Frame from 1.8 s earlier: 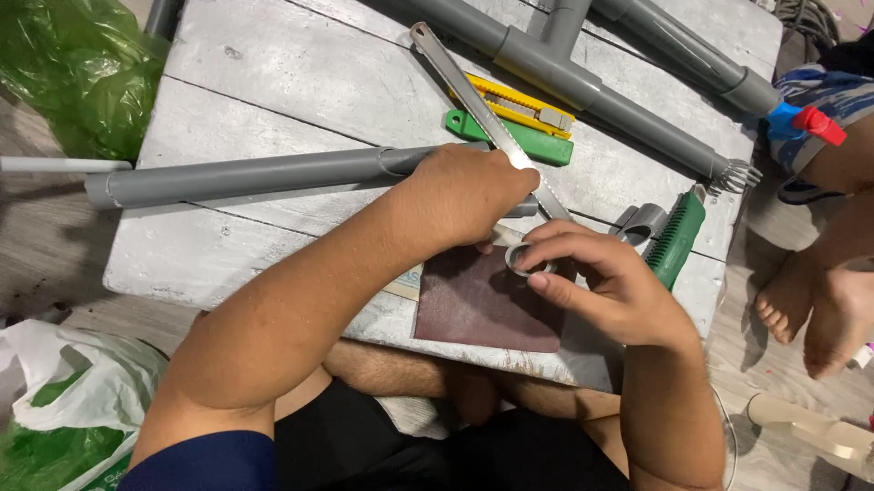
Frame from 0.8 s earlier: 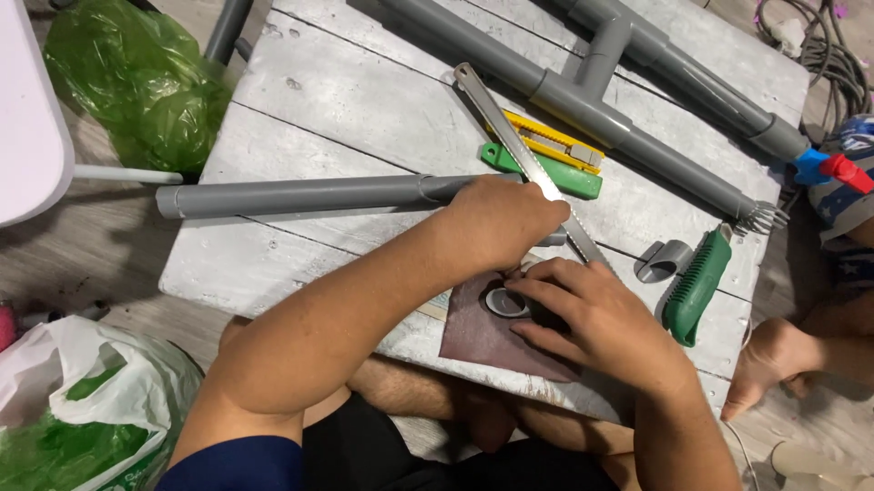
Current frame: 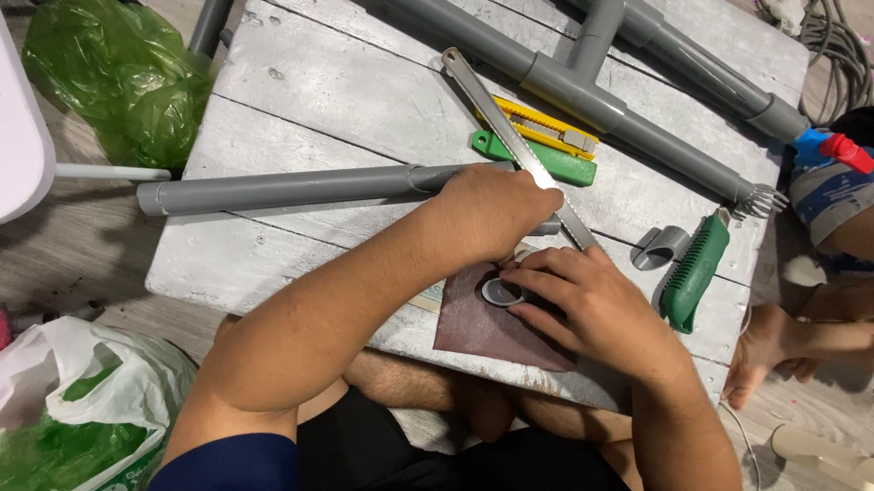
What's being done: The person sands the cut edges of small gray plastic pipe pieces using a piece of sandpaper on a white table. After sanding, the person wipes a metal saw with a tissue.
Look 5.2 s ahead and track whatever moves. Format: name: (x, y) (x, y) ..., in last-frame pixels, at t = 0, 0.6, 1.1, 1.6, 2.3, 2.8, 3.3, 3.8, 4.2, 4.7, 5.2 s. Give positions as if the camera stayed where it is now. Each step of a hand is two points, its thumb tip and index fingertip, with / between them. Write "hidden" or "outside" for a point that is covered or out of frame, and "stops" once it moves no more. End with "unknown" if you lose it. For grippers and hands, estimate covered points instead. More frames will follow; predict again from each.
short gray angled pipe ring: (504, 291) (497, 293) (495, 317) (489, 304) (486, 296) (485, 310) (490, 283) (480, 287) (482, 280) (480, 292) (474, 283)
left hand: (504, 224)/(521, 216) (505, 222)/(523, 215) (499, 254)/(524, 212) (496, 254)/(523, 211) (496, 247)/(522, 211) (493, 252)/(521, 211) (505, 235)/(522, 210) (495, 241)/(522, 210) (509, 226)/(521, 209) (499, 238)/(525, 209) (504, 229)/(524, 209)
right hand: (516, 310)/(511, 281) (507, 320)/(501, 283) (505, 333)/(488, 301) (496, 326)/(487, 291) (505, 319)/(497, 288) (514, 336)/(496, 301) (507, 308)/(499, 278) (499, 312)/(488, 281) (492, 305)/(487, 275) (498, 316)/(489, 283) (485, 310)/(475, 274)

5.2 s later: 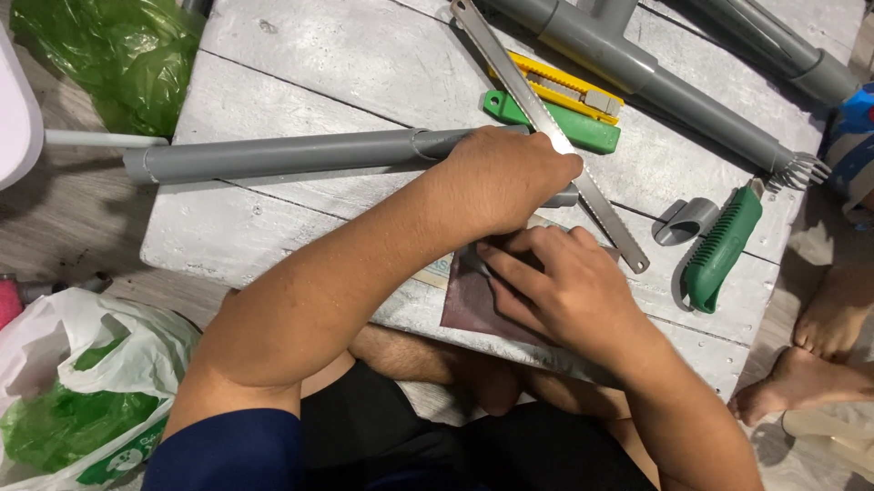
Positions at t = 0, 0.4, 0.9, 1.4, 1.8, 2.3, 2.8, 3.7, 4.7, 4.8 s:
short gray angled pipe ring: (485, 258) (478, 273) (484, 270) (492, 255) (478, 275) (488, 260) (496, 259) (494, 263) (468, 331) (467, 326)
left hand: (518, 201)/(540, 179) (514, 208)/(541, 181) (521, 203)/(543, 180) (518, 196)/(540, 180) (518, 202)/(540, 179) (521, 195)/(542, 181) (521, 191)/(542, 183) (522, 189)/(541, 183) (518, 230)/(541, 183) (518, 229)/(541, 182)
right hand: (496, 286)/(485, 248) (499, 296)/(485, 259) (497, 293)/(489, 259) (499, 275)/(493, 251) (495, 296)/(485, 270) (496, 281)/(493, 258) (500, 279)/(499, 255) (505, 281)/(500, 259) (493, 348)/(475, 333) (496, 345)/(479, 328)

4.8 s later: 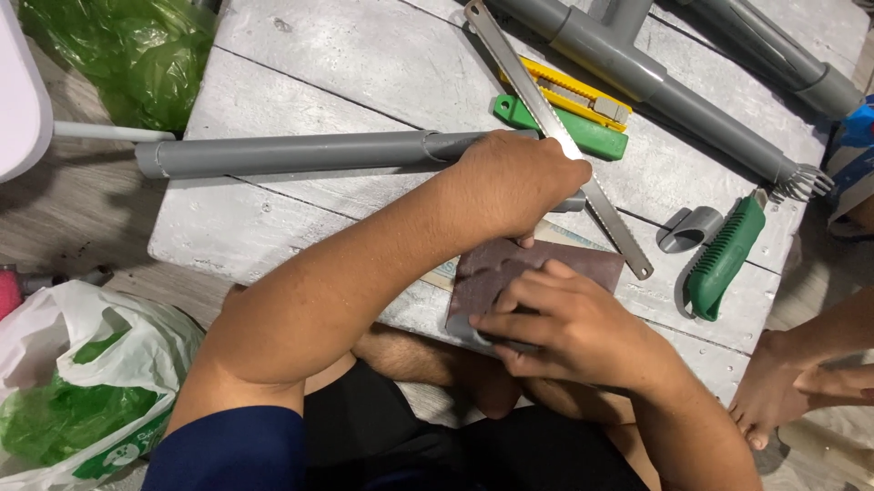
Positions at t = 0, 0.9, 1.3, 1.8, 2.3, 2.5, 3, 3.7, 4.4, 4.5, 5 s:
short gray angled pipe ring: (471, 327) (484, 356) (522, 327) (530, 303) (521, 306) (516, 308) (515, 313) (664, 181) stops
gray pipe offcut: (569, 202) (569, 202) (569, 202) (569, 202) (569, 202) (569, 202) (569, 202) (569, 202) (623, 234) (623, 221) (585, 207)
left hand: (523, 233)/(548, 187) (522, 233)/(547, 187) (516, 237)/(548, 190) (516, 237)/(550, 189) (518, 236)/(550, 189) (518, 236)/(549, 190) (518, 236)/(547, 192) (532, 222)/(550, 171) (613, 217)/(606, 217) (614, 207)/(603, 201) (568, 208)/(561, 174)
right hand: (499, 348)/(483, 330) (511, 368)/(493, 353) (553, 333)/(510, 292) (565, 305)/(519, 285) (545, 317)/(510, 293) (543, 317)/(511, 293) (543, 322)/(506, 293) (686, 206)/(694, 163) (763, 189)/(757, 175) (735, 199)/(739, 199) (708, 220)/(697, 194)

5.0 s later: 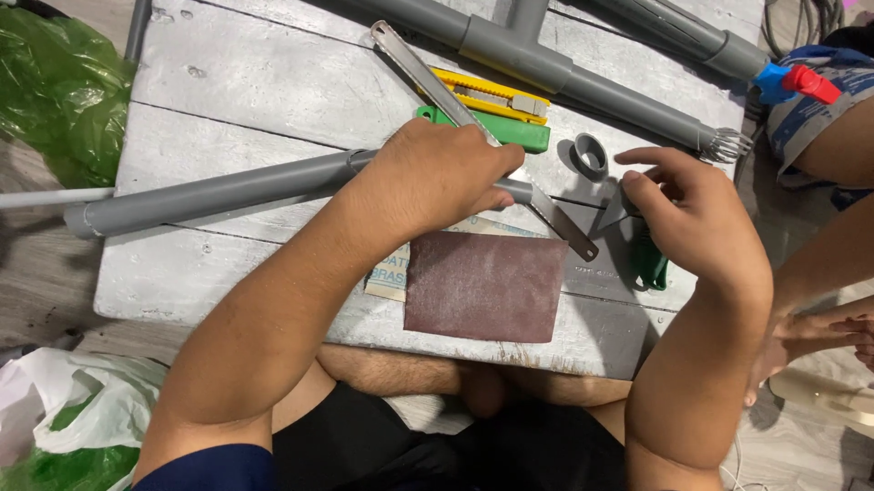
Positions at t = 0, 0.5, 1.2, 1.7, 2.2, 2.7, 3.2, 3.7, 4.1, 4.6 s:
longer gray angled pipe piece: (621, 207) (535, 269) (489, 272) (455, 263) (443, 257) (440, 264) (440, 258) stops
gray pipe offcut: (513, 191) (497, 202) stops
left hand: (502, 195)/(490, 163) (477, 214)/(491, 172) (464, 224)/(486, 175) (466, 212)/(486, 176) (472, 188)/(488, 172) (458, 201)/(487, 173) (459, 200)/(486, 171) (467, 174)/(487, 174) (466, 178)/(486, 174) (465, 181)/(487, 177)
right hand: (633, 184)/(622, 162) (557, 291)/(541, 254) (506, 301)/(501, 259) (465, 288)/(469, 259) (449, 273)/(450, 247) (444, 279)/(440, 253) (445, 278)/(437, 250) (437, 273)/(442, 240) stops

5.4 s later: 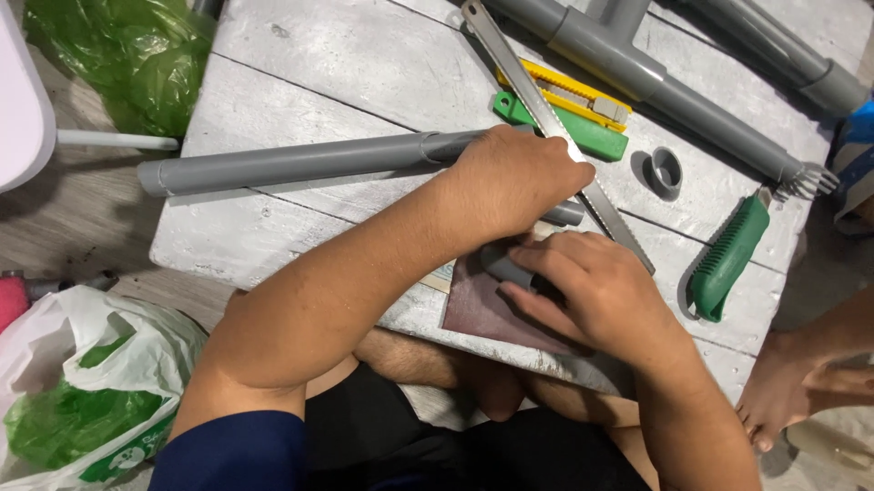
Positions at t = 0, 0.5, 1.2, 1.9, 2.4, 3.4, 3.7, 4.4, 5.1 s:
longer gray angled pipe piece: (509, 267) (503, 280) (486, 290) (482, 300) (481, 309) (496, 250) (488, 259) stops
left hand: (523, 196)/(550, 187) (524, 203)/(553, 188) (522, 227)/(556, 179) (524, 226)/(558, 182) (525, 224)/(556, 183) (541, 184)/(559, 182) stops
right hand: (511, 288)/(516, 258) (504, 301)/(508, 273) (488, 309)/(492, 283) (490, 320)/(484, 295) (487, 328)/(488, 306) (491, 261)/(499, 235) (491, 273)/(492, 246) (496, 273)/(489, 248) (495, 266)/(495, 241)

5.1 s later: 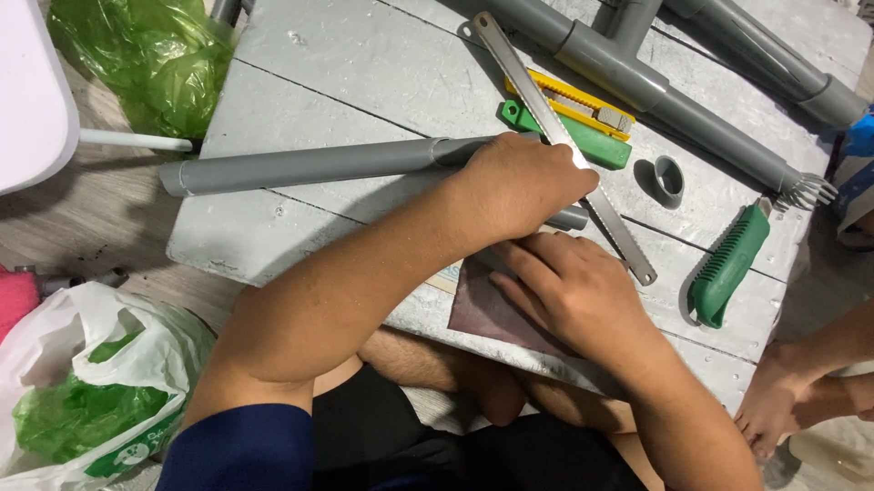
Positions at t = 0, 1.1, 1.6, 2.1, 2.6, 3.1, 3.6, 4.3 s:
longer gray angled pipe piece: (494, 261) (495, 276) (586, 282) (588, 284) (597, 277) (506, 288) (482, 319) (490, 296)
left hand: (544, 188)/(559, 193) (533, 202)/(560, 189) (527, 236)/(563, 190) (525, 239)/(562, 191) (525, 235)/(561, 190) (524, 223)/(558, 189) (523, 231)/(558, 185) (525, 231)/(559, 187)
right hand: (501, 272)/(501, 248) (501, 292)/(502, 267) (627, 275)/(559, 255) (622, 299)/(574, 243) (625, 287)/(572, 248) (516, 316)/(522, 282) (496, 343)/(493, 310) (501, 316)/(504, 289)

